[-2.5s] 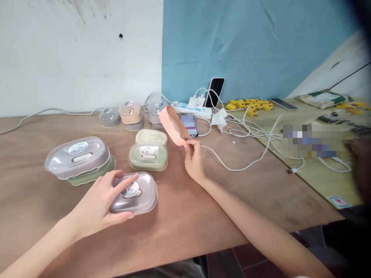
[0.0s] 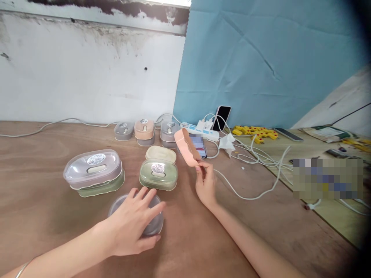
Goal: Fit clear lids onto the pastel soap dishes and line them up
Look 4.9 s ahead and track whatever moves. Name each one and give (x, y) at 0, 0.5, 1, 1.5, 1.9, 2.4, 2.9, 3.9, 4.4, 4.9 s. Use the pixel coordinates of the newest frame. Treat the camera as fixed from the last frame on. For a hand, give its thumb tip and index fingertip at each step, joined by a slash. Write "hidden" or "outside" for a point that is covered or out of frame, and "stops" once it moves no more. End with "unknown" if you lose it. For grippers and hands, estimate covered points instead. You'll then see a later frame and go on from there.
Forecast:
purple soap dish with clear lid: (137, 216) (137, 217) (136, 216) (136, 215) (136, 216) (136, 216) (134, 219) (115, 166) (109, 149) (109, 149)
green soap dish with clear lid: (158, 175) (158, 175) (158, 175) (158, 175) (158, 175) (158, 175) (158, 175) (158, 175) (158, 175) (157, 182)
pink slotted soap dish: (188, 148) (187, 148) (175, 156) (171, 160) (172, 164) (172, 165) (172, 165) (189, 155) (194, 155) (185, 157)
left hand: (156, 234)/(165, 209) (156, 233)/(165, 208) (157, 235)/(166, 208) (156, 236)/(166, 206) (157, 236)/(165, 207) (157, 237)/(166, 207) (123, 243)/(160, 198) unknown
right hand: (198, 167)/(197, 165) (199, 167)/(197, 165) (189, 171)/(186, 170) (184, 177)/(183, 171) (181, 180)/(179, 175) (181, 181)/(179, 176) (181, 181)/(179, 176) (193, 170)/(198, 168) (202, 165)/(200, 164) (200, 160)/(193, 159)

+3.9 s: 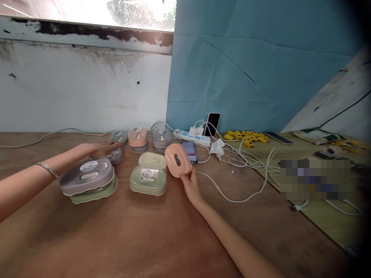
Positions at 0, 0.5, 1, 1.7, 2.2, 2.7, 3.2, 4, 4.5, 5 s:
purple soap dish with clear lid: (107, 172) (103, 156) stops
green soap dish with clear lid: (148, 180) (148, 180) (147, 187) (138, 211) stops
pink slotted soap dish: (178, 161) (182, 160) (175, 162) (155, 159) (153, 159) (150, 159) (143, 160) stops
right hand: (182, 174)/(187, 172) (191, 170)/(189, 168) (188, 165)/(183, 164) (164, 155)/(166, 153) (162, 153)/(164, 151) (151, 160)/(159, 150) (143, 173)/(149, 152) (140, 171)/(147, 154) stops

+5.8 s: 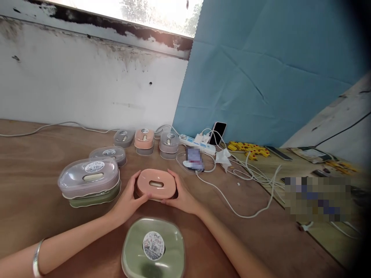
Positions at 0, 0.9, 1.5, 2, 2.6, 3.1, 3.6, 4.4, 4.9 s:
pink slotted soap dish: (156, 185) (156, 182) (156, 181) (156, 181) (156, 183) (158, 183) (162, 185) (161, 184) (164, 168)
clear lid with round sticker: (188, 162) (188, 162) (188, 162) (188, 162) (188, 162) (187, 163) (169, 177) (161, 179) (164, 165)
left hand: (148, 192)/(142, 172) (145, 182)/(144, 171) (144, 182)/(143, 171) (143, 182)/(143, 172) (147, 195)/(146, 170) (147, 193)/(148, 174) (149, 194)/(145, 171) (148, 194)/(147, 168) (144, 194)/(148, 177)
right hand: (161, 202)/(168, 170) (161, 199)/(167, 168) (161, 197)/(167, 169) (162, 197)/(167, 169) (170, 183)/(171, 168) (189, 171)/(188, 169) (186, 166)/(179, 167) (171, 179)/(170, 169) (175, 184)/(169, 183)

